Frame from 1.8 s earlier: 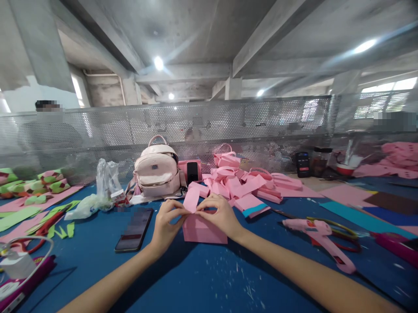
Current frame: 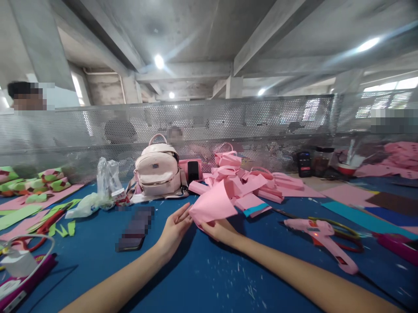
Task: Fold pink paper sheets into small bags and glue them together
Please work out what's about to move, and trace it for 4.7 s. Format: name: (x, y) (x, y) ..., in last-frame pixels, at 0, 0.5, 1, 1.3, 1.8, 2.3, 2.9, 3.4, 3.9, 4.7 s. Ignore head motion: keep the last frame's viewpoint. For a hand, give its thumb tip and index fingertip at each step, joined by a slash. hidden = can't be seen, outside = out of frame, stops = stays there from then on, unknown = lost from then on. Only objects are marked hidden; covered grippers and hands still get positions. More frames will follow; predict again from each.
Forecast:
partly folded pink paper bag: (210, 207) (216, 220) (215, 221) (208, 203) (202, 195) (197, 198) (202, 201) (202, 201) (203, 205) (212, 203)
left hand: (193, 218)/(191, 203) (191, 214)/(190, 200) (190, 214)/(190, 201) (192, 231)/(193, 201) (193, 219)/(188, 197) (191, 221)/(189, 198) (192, 227)/(188, 196) (191, 220)/(189, 197) (191, 220)/(197, 204) (196, 218)/(192, 220)
right hand: (198, 220)/(193, 214) (204, 220)/(200, 209) (209, 217)/(204, 210) (193, 229)/(190, 210) (197, 219)/(191, 214) (192, 224)/(188, 219) (192, 228)/(188, 219) (194, 224)/(188, 217) (191, 224)/(187, 220) (195, 216)/(195, 216)

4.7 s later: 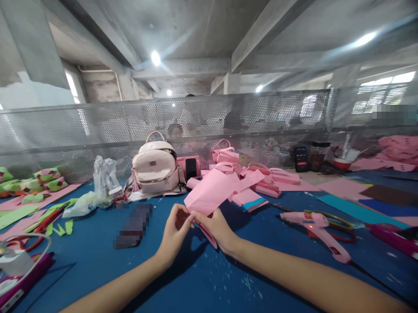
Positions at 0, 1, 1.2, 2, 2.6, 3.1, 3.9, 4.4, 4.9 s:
partly folded pink paper bag: (209, 198) (211, 202) (211, 203) (200, 189) (196, 195) (197, 189) (196, 194) (195, 194) (201, 202)
left hand: (193, 213)/(190, 216) (191, 212)/(195, 215) (192, 212)/(195, 218) (189, 212)/(191, 210) (189, 215)/(192, 212) (188, 209)/(188, 210) (190, 215)/(182, 194) (191, 218)/(179, 196) (187, 210)/(179, 195)
right hand: (192, 211)/(192, 212) (191, 212)/(194, 219) (191, 211)/(192, 216) (194, 209)/(191, 209) (195, 218)/(192, 222) (193, 209)/(186, 207) (198, 214)/(188, 206) (197, 210)/(192, 211) (202, 195)/(201, 198)

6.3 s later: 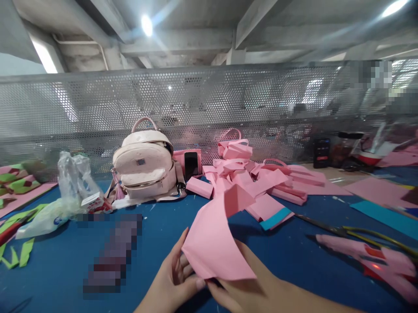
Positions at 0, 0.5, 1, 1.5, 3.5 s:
partly folded pink paper bag: (214, 239) (199, 218) (201, 235) (203, 247) (202, 243)
left hand: (201, 282)/(191, 225) (190, 249)/(181, 219) (186, 239)/(187, 224) (177, 251)/(183, 229) (192, 305)/(196, 287)

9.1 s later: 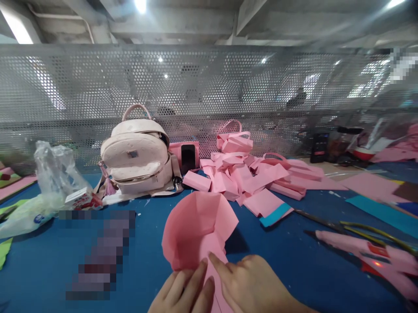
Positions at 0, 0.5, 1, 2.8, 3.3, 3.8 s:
partly folded pink paper bag: (201, 239) (201, 237) (204, 244) (206, 249) (209, 243) (207, 238)
right hand: (226, 277)/(208, 253) (227, 269)/(208, 235) (234, 274)/(215, 241) unknown

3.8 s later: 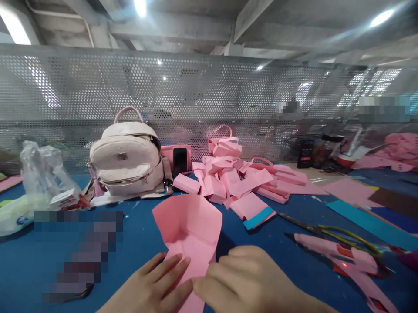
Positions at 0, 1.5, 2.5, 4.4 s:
partly folded pink paper bag: (191, 239) (201, 227) (167, 253) (170, 244)
left hand: (179, 304)/(192, 280) (153, 251)/(151, 217) (147, 259)/(163, 219) (151, 267)/(162, 229)

